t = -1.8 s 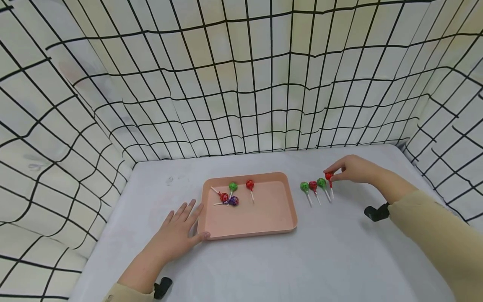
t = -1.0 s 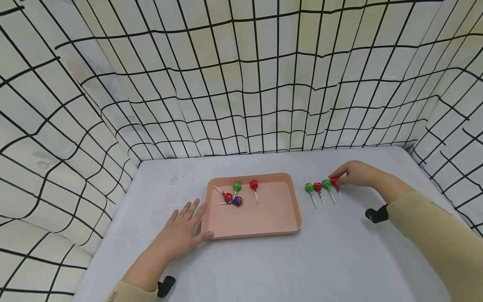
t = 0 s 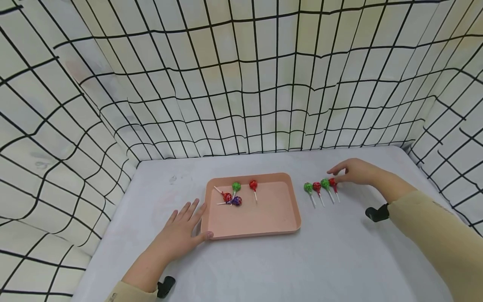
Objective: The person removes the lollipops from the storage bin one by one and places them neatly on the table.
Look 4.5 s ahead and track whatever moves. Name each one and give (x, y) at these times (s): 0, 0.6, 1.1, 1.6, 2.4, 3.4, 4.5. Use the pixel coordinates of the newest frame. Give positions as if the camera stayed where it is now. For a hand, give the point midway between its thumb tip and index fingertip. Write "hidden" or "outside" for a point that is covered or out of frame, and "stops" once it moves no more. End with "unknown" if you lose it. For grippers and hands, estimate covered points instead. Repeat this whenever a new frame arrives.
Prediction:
right hand: (320, 177) (314, 176) (301, 175) (279, 174) (252, 179) (245, 187) (251, 187)

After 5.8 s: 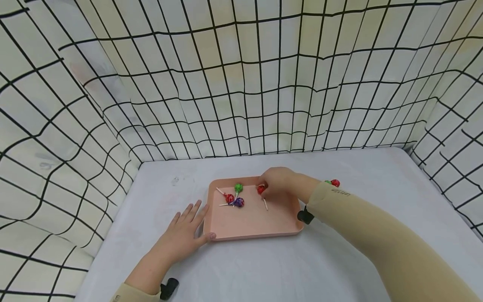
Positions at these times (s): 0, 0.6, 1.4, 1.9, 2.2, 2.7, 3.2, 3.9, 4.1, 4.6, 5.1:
red lollipop: (262, 190) (262, 193) (264, 195) (268, 189) (273, 185) (297, 177) (326, 180) (348, 181) (347, 181) (344, 183) (343, 183)
right hand: (250, 193) (252, 194) (253, 194) (257, 188) (262, 184) (285, 177) (314, 178) (334, 179) stops

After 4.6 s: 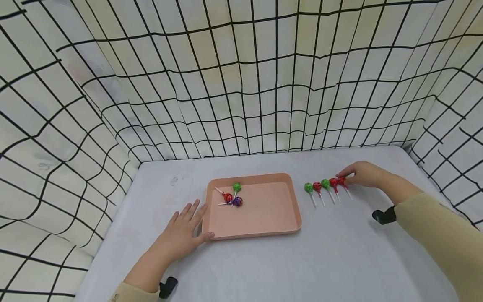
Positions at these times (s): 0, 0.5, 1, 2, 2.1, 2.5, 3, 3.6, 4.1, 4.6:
right hand: (329, 181) (329, 178) (328, 177) (300, 175) (292, 175) (273, 177) (247, 185) (231, 198) (226, 203) (234, 200)

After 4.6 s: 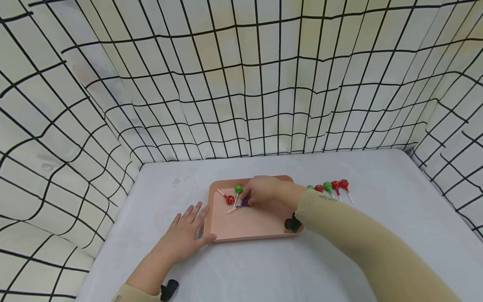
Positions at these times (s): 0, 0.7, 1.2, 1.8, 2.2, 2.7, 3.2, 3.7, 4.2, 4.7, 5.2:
purple lollipop: (244, 203) (249, 202) (248, 203) (252, 205) (253, 204) (251, 204) (251, 204) (251, 205) (253, 200) (258, 194) (269, 185)
right hand: (235, 202) (241, 198) (238, 202) (241, 204) (242, 204) (240, 202) (239, 203) (240, 204) (242, 201) (246, 193) (257, 185)

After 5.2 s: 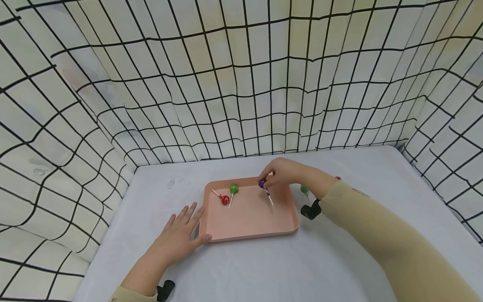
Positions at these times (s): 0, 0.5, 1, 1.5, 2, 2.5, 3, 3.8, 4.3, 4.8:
purple lollipop: (263, 185) (284, 177) (310, 175) (335, 175) (345, 178) stops
right hand: (252, 184) (272, 177) (298, 175) (322, 174) (332, 176) stops

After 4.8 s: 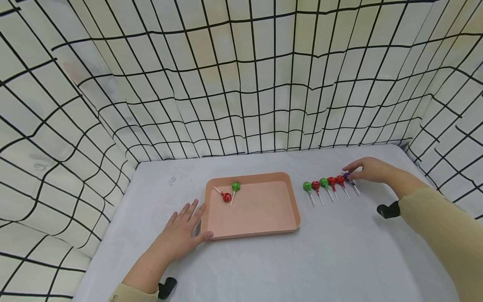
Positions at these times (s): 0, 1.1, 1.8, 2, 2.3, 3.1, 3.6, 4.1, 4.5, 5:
green lollipop: (235, 187) (235, 187) (235, 187) (235, 187) (235, 187) (235, 187) (235, 187) (235, 188) (238, 190) (245, 192)
right hand: (334, 175) (313, 171) (285, 171) (277, 171) (263, 173) (232, 185) (228, 191) (228, 191) (229, 192) (236, 194)

